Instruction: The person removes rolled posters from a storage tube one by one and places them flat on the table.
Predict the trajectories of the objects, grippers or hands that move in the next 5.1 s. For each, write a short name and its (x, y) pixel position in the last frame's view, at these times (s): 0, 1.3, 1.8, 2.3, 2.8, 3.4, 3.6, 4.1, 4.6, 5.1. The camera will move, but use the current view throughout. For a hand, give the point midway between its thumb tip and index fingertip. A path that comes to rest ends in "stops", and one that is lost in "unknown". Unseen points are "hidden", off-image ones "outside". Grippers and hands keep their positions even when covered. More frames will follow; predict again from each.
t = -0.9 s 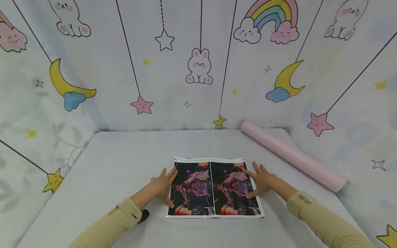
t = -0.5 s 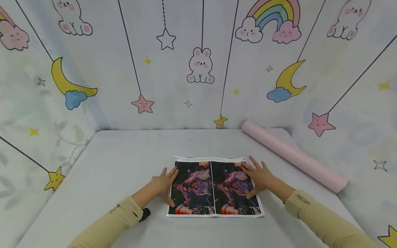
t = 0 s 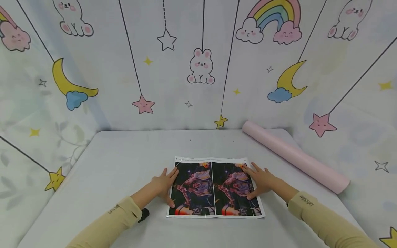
dark photo poster with white border: (213, 187) (208, 174) (210, 170) (212, 169) (211, 170) (211, 174) stops
left hand: (177, 189) (185, 183) (195, 190) (195, 193) (192, 193) (191, 199) (191, 202) (190, 204) unknown
right hand: (247, 184) (242, 193) (236, 199) (234, 205) (228, 196) (226, 165) (226, 161) stops

